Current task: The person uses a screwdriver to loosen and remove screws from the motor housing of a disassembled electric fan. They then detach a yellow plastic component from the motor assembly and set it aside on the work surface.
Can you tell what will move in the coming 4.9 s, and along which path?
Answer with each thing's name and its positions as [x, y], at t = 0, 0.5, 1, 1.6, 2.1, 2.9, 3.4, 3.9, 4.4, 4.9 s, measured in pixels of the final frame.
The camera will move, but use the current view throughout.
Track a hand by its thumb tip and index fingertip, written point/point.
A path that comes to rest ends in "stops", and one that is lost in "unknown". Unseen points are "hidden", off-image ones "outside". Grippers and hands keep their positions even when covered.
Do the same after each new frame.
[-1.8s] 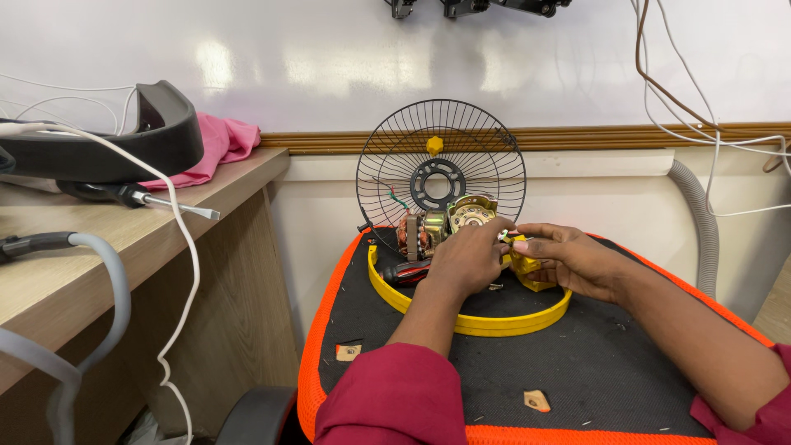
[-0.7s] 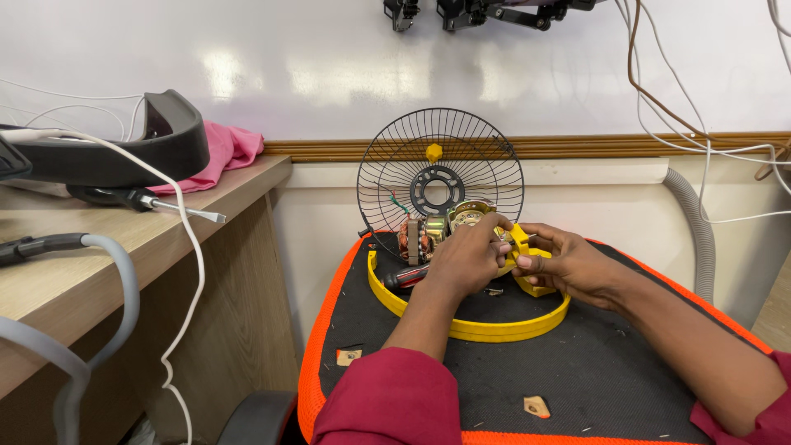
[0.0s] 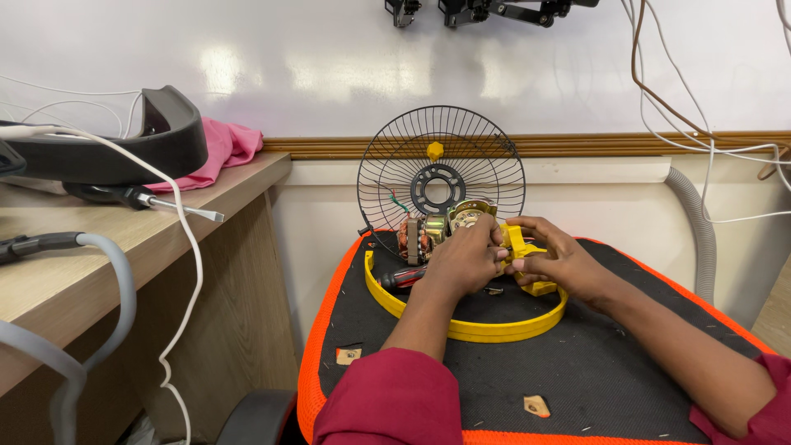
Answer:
yellow plastic bracket: [519, 247] [519, 243] [524, 258] [522, 253] [525, 263] [522, 265] [517, 261] [515, 254] [516, 254] [514, 247]
right hand: [515, 263]/[507, 223] [518, 250]/[522, 212] [519, 240]/[514, 236] [523, 251]/[523, 199] [525, 231]/[528, 200] [520, 242]/[516, 228] [514, 263]/[502, 239] [513, 268]/[505, 231] [512, 266]/[505, 236] [520, 243]/[519, 221]

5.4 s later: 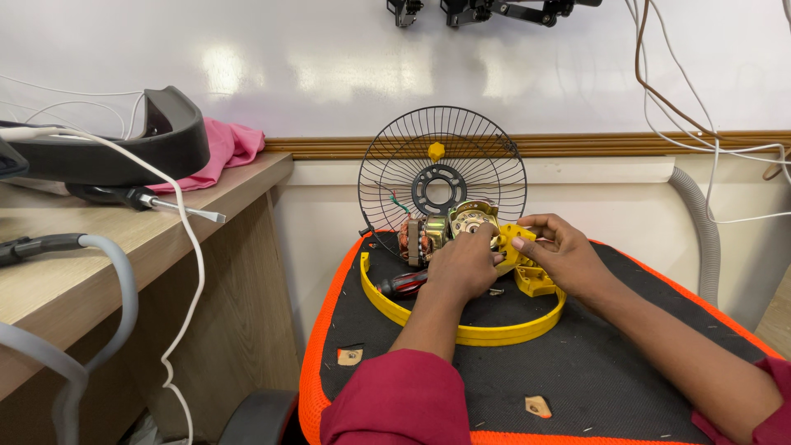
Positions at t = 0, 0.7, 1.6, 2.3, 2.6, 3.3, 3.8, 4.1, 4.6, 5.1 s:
yellow plastic bracket: [515, 245] [517, 248] [510, 250] [514, 252] [511, 245] [517, 233] [511, 235] [510, 236] [513, 228] [517, 232]
left hand: [500, 258]/[490, 237] [495, 247]/[488, 244] [497, 247]/[489, 244] [499, 246]/[489, 242] [501, 249]/[488, 244] [499, 251]/[489, 243] [518, 255]/[484, 216] [521, 258]/[488, 222] [530, 262]/[483, 224] [498, 236]/[486, 223]
right hand: [516, 241]/[518, 224] [514, 264]/[510, 244] [512, 256]/[505, 260] [522, 236]/[512, 259] [516, 241]/[508, 252] [535, 225]/[527, 234] [528, 234]/[517, 244] [529, 234]/[515, 234] [531, 226]/[523, 219] [530, 230]/[526, 224]

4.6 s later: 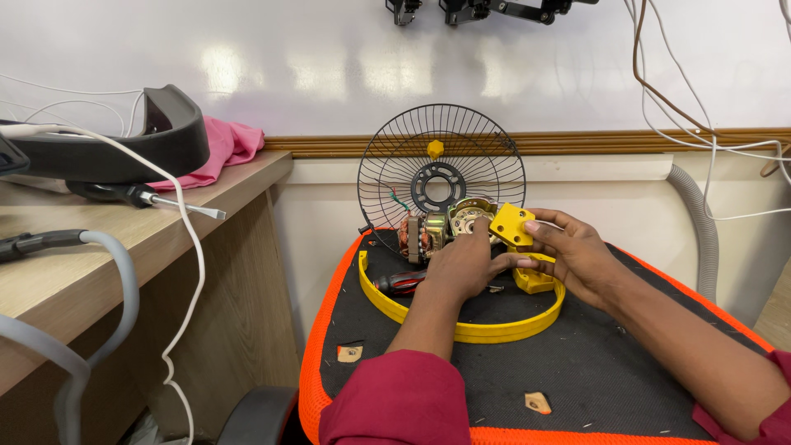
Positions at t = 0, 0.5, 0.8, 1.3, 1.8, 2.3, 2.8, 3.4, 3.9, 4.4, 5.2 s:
yellow plastic bracket: [513, 226] [517, 230] [517, 230] [514, 235] [510, 242] [516, 255] [514, 260] [515, 260] stops
left hand: [530, 260]/[483, 222] [498, 234]/[486, 221] [497, 245]/[490, 242] [499, 250]/[490, 246] [496, 251]/[486, 245] [499, 257]/[487, 245] [494, 250]/[486, 245] [497, 256]/[488, 245] [499, 256]/[491, 251] [492, 265]/[493, 252] [498, 257]/[492, 255]
right hand: [531, 224]/[523, 217] [530, 228]/[526, 222] [530, 232]/[530, 221] [521, 242]/[530, 226] [522, 229]/[525, 234] [525, 263]/[503, 239] [516, 264]/[506, 235] [523, 230]/[512, 233] [510, 257]/[505, 243] [508, 264]/[505, 245] [504, 276]/[502, 241]

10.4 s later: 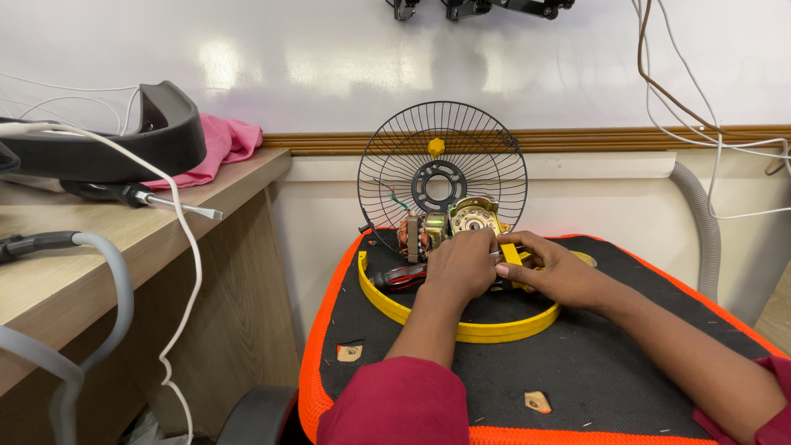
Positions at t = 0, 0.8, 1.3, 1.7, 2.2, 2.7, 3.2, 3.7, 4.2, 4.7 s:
left hand: [498, 259]/[490, 249] [493, 255]/[486, 236] [495, 253]/[489, 252] [499, 263]/[490, 247] [499, 253]/[494, 248] [499, 249]/[495, 247] [498, 254]/[495, 246] [502, 251]/[490, 238] [500, 244]/[489, 238] [494, 238]/[484, 233]
right hand: [500, 270]/[496, 245] [500, 270]/[502, 236] [501, 266]/[502, 235] [501, 270]/[502, 234] [501, 267]/[504, 235] [501, 270]/[501, 239] [503, 265]/[502, 237] [521, 236]/[513, 231] [505, 252]/[512, 227] [503, 259]/[505, 245]

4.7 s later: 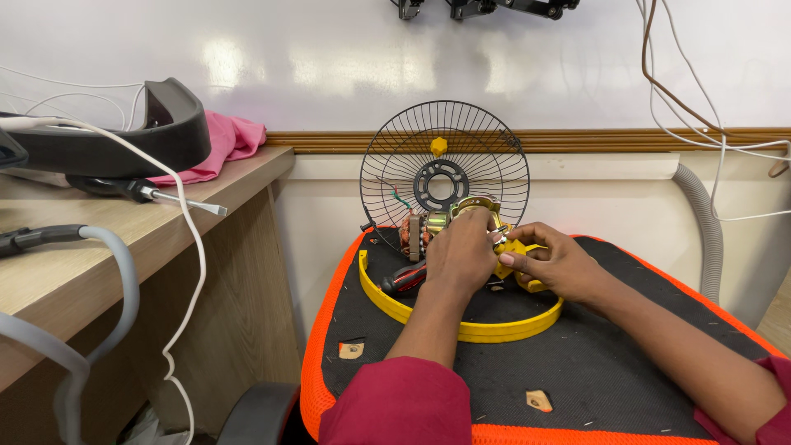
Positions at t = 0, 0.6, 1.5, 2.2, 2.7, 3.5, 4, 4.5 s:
yellow plastic bracket: [514, 261] [506, 275] [509, 272] [499, 270] [502, 274] [511, 283] [527, 281] [529, 271]
red and black screwdriver: [412, 276] [412, 276] [412, 276] [431, 253] [444, 238] [467, 229] [496, 202] [511, 215]
left hand: [496, 236]/[487, 232] [502, 240]/[489, 236] [501, 239]/[490, 236] [476, 172]/[472, 163] [388, 181]/[393, 179] [437, 187]/[440, 191] [548, 262]/[516, 229] [547, 313]/[527, 263]
right hand: [505, 258]/[507, 244] [504, 258]/[495, 262] [498, 285]/[497, 266] [501, 262]/[494, 254] [493, 278]/[487, 262] [500, 263]/[500, 257] [534, 221]/[525, 222] [566, 206]/[556, 221]

